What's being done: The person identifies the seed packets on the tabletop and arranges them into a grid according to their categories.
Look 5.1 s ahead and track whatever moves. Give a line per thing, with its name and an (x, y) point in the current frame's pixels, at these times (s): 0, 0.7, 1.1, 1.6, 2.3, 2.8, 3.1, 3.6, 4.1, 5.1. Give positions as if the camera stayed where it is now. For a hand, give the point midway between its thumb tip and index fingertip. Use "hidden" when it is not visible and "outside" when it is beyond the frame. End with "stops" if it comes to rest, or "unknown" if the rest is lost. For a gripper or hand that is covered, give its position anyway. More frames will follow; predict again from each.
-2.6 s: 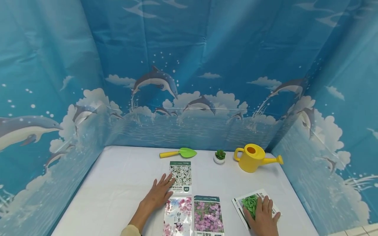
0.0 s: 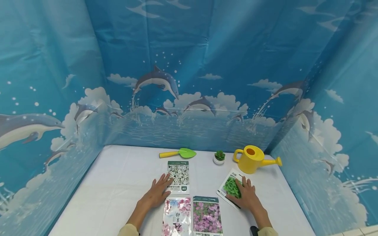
green herb seed packet: (234, 188) (225, 184) (222, 183) (218, 182) (210, 181) (206, 179) (204, 179) stops
right hand: (237, 187) (228, 183) (226, 183) (222, 182) (214, 181) (210, 180) (208, 179) stops

